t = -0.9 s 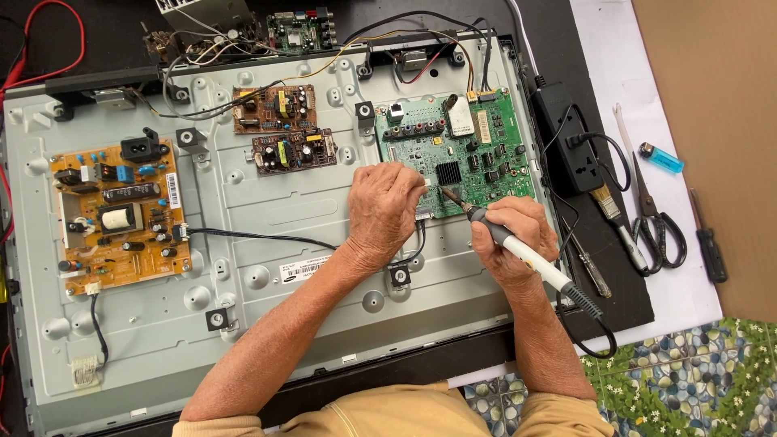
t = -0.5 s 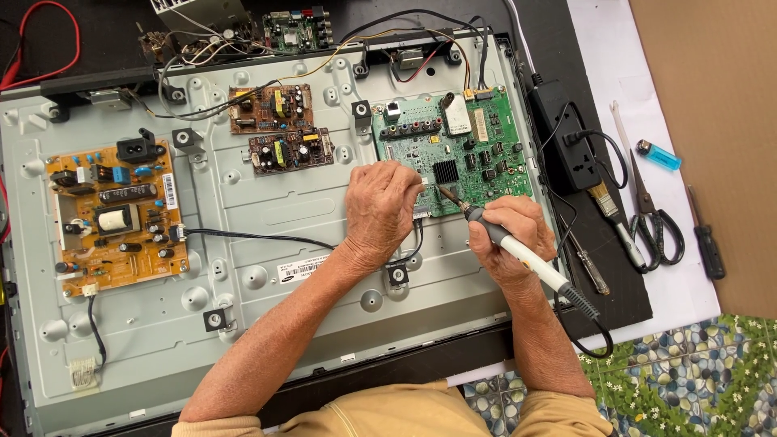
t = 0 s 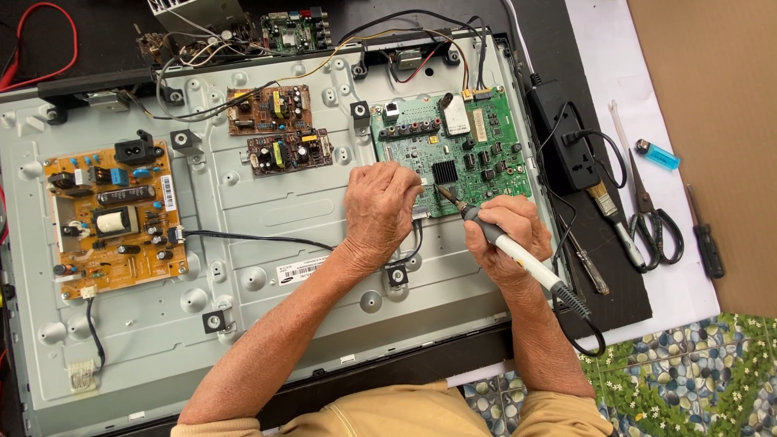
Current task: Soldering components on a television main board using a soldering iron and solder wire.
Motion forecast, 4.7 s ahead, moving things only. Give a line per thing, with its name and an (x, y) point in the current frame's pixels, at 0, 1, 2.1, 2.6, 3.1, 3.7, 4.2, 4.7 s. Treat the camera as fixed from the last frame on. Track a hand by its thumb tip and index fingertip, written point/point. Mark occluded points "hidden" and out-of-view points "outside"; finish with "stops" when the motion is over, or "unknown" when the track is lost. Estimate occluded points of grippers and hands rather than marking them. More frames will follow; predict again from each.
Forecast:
white and grey soldering iron: (509, 245) (511, 245) (525, 237) (539, 214) (524, 170) (507, 107) (538, 109) (509, 124)
left hand: (424, 184)/(415, 187) (424, 184)/(415, 187) (420, 187)/(412, 188) (417, 186)/(408, 185) (418, 184)/(408, 183) (414, 177)/(406, 178) (381, 127)/(377, 138) (400, 129)/(395, 134)
right hand: (467, 221)/(482, 214) (470, 222)/(486, 214) (483, 219)/(499, 211) (505, 203)/(518, 188) (490, 166)/(504, 143) (509, 113)/(508, 118) (518, 96)/(519, 99) (482, 114)/(487, 119)

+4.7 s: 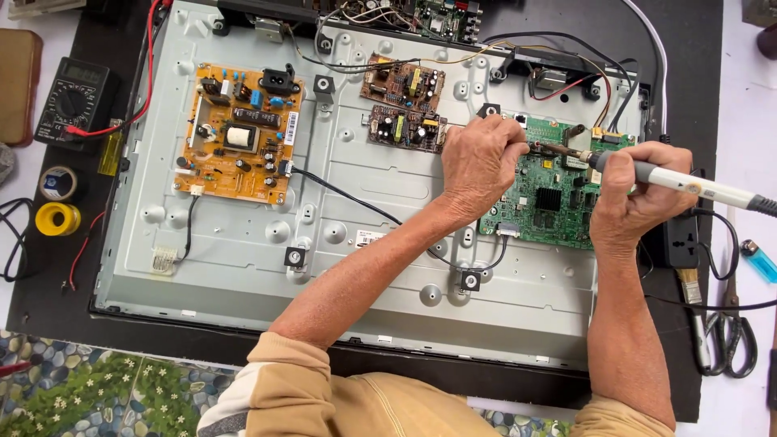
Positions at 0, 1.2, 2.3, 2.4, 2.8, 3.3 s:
white and grey soldering iron: (651, 174) (644, 181) (641, 181) (642, 180) (638, 179) (636, 181)
left hand: (525, 142)/(519, 145) (519, 150)/(514, 151) (517, 153)/(514, 150) stops
right hand: (626, 155)/(625, 162) (615, 161)/(616, 168) (611, 162)/(611, 170) (612, 163)/(611, 170) (607, 161)/(609, 166) (604, 162)/(609, 168)

